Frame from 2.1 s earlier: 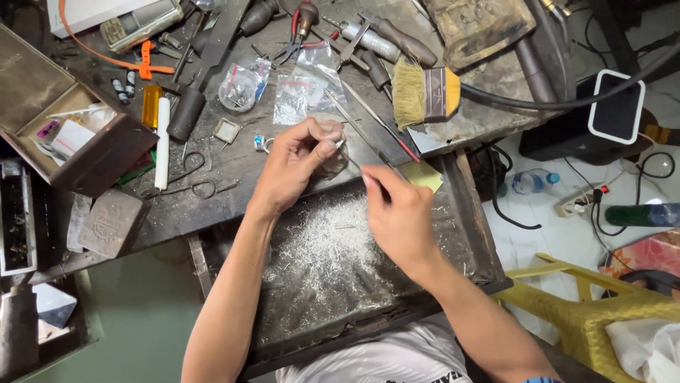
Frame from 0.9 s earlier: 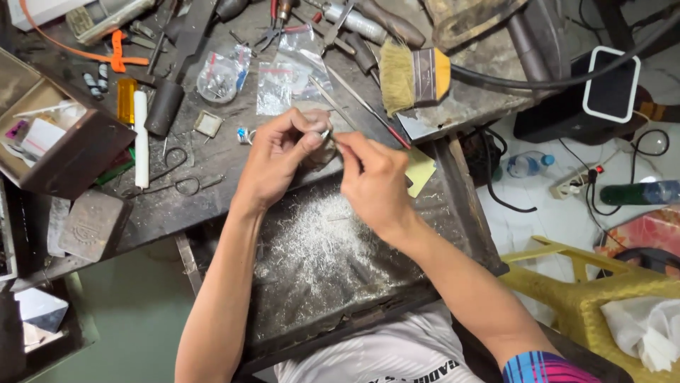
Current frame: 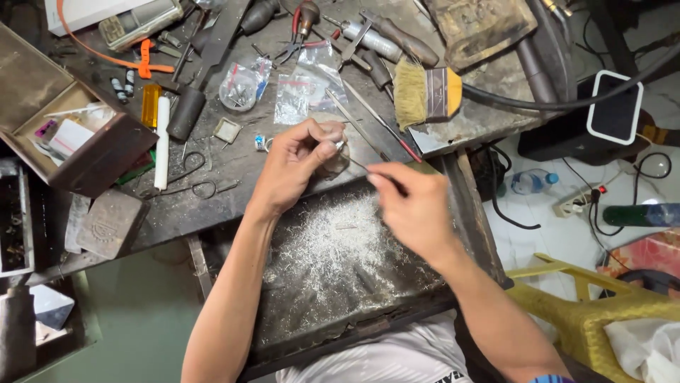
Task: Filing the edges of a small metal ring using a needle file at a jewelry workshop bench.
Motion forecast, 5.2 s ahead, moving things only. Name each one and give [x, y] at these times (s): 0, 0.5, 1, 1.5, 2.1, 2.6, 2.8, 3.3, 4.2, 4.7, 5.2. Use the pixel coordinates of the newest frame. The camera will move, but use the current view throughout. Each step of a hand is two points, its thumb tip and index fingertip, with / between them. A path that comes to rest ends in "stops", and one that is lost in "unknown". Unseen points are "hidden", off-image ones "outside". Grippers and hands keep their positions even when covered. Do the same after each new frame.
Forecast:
thin needle file: [370, 171] [378, 114] [373, 114] stops
long flat file with dark handle: [364, 133] [364, 133] [364, 133] [380, 153] [361, 179] [360, 179] [349, 158] [340, 147] [338, 142] [338, 150] [340, 156]
left hand: [336, 142]/[328, 148] [324, 128]/[318, 148] [320, 123]/[319, 147] [342, 151]/[332, 152] [345, 158]/[337, 152] [342, 160]/[334, 159] [340, 160]/[334, 160] [333, 159]/[333, 161] [329, 157]/[335, 163] stops
right hand: [373, 179]/[363, 178] [408, 138]/[403, 124] [410, 158]/[411, 147] [395, 191]/[389, 171] [384, 216]/[376, 204] [381, 214]/[370, 195] [372, 195]/[358, 177] [366, 188]/[353, 171] [368, 185]/[354, 167] [368, 191]/[354, 173] [370, 201]/[358, 181]

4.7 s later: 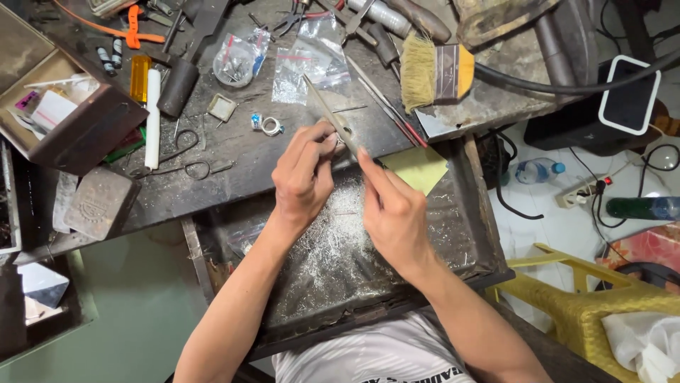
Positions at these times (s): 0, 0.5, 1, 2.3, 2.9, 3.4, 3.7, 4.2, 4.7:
long flat file with dark handle: [341, 130] [344, 136] [356, 155] [347, 140] [348, 133] [337, 113] [354, 150] [351, 139] [339, 118]
right hand: [371, 176]/[356, 155] [373, 186]/[361, 165] [376, 196]/[365, 176] [373, 188]/[362, 167] [371, 177]/[360, 157] [364, 160]/[354, 142] [375, 192]/[366, 174] [373, 180]/[363, 160] [368, 163]/[358, 144]

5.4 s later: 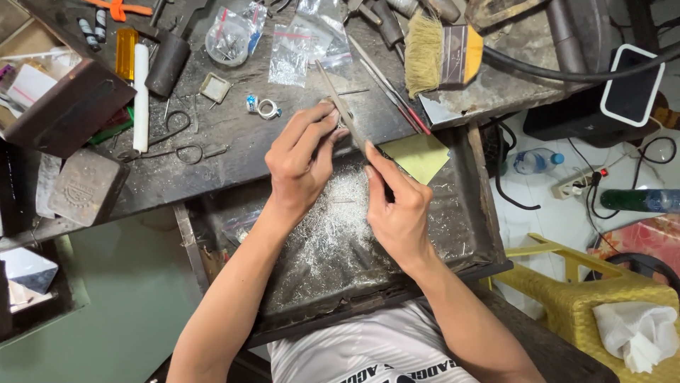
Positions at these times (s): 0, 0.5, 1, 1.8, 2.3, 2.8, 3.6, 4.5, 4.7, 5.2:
long flat file with dark handle: [351, 124] [363, 135] [348, 103] [359, 128] [347, 106] [344, 93] [379, 103] [361, 128] [368, 128] [359, 138]
left hand: [343, 126]/[338, 122] [346, 123]/[341, 121] [348, 123]/[341, 122] [346, 122]/[339, 122] [346, 124]/[339, 123] [347, 123]/[338, 124] [347, 125]/[338, 121] [337, 123]/[328, 108] [339, 119]/[334, 109] [338, 121]/[335, 123]
right hand: [373, 167]/[363, 146] [380, 165]/[368, 148] [372, 147]/[360, 129] [376, 168]/[365, 149] [373, 152]/[361, 135] [372, 137]/[360, 118] [396, 153]/[392, 123] [380, 163]/[368, 145] [387, 169]/[378, 146] [379, 180]/[367, 166]

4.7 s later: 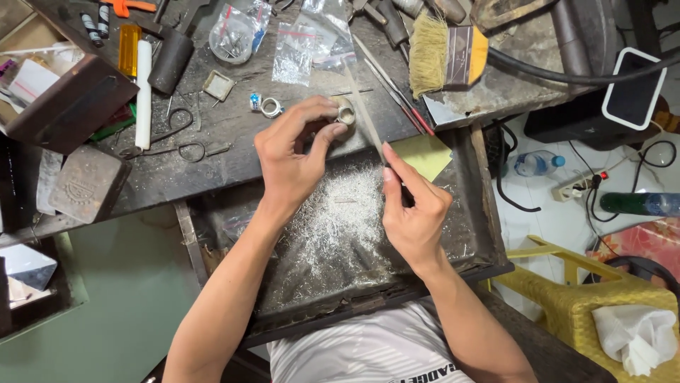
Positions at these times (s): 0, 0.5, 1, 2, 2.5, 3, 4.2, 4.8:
long flat file with dark handle: [372, 128] [363, 138] [356, 129] [342, 102] [341, 99] [340, 103] [363, 142] [339, 96]
left hand: [343, 119]/[338, 108] [342, 120]/[339, 123] stops
right hand: [390, 169]/[381, 146] [382, 180]/[370, 166] [378, 178]/[362, 167] [373, 156]/[356, 142] [372, 155]/[353, 140] [369, 160]/[352, 146] [386, 191]/[371, 171] [374, 155]/[355, 138]

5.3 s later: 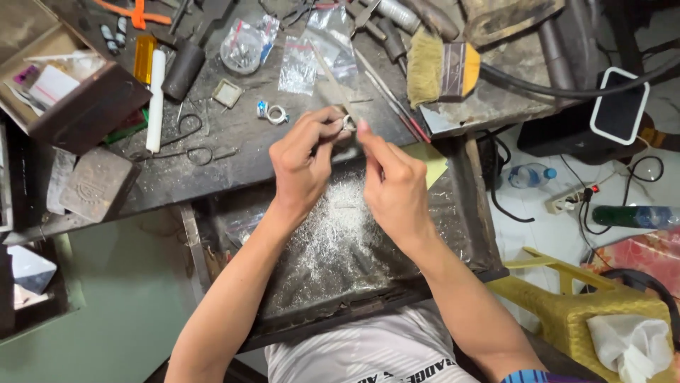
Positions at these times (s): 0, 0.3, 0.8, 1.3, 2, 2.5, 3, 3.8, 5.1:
long flat file with dark handle: [344, 102] [371, 135] [360, 124] [363, 129] [353, 113] [350, 104] [353, 102] [364, 134] [359, 127]
right hand: [374, 150]/[356, 137] [391, 174]/[378, 152] [384, 168]/[368, 159] [387, 171]/[371, 162] [376, 156]/[362, 147] [373, 144]/[360, 138] [376, 147]/[360, 135] [379, 172]/[367, 161] [376, 172]/[364, 162]

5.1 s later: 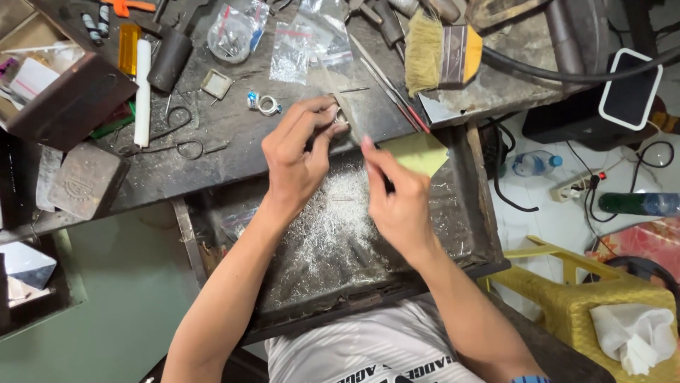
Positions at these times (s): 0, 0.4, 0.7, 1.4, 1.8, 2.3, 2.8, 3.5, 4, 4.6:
silver ring: [342, 116] [341, 117] [340, 116] [342, 115] [341, 111] [340, 111] [342, 102] [340, 103] [335, 100] [305, 98]
long flat file with dark handle: [353, 119] [357, 132] [355, 126] [346, 97] [367, 135] [343, 98] [381, 148] [362, 130] [373, 93] [343, 86]
left hand: [344, 120]/[337, 117] [342, 120]/[337, 121] [341, 119]/[335, 122] [342, 119]/[335, 120] [341, 116]/[334, 116] [341, 115]/[334, 115] [338, 106]/[344, 89] [333, 105]/[347, 86] [336, 108]/[334, 90] [326, 105]/[300, 99]
right hand: [370, 166]/[358, 156] [375, 174]/[362, 167] [372, 168]/[357, 155] [369, 142]/[352, 134] [390, 173]/[374, 158] [368, 142]/[351, 131] [400, 178]/[389, 155] [391, 170]/[375, 148] [391, 126]/[382, 105] [376, 124]/[371, 114]

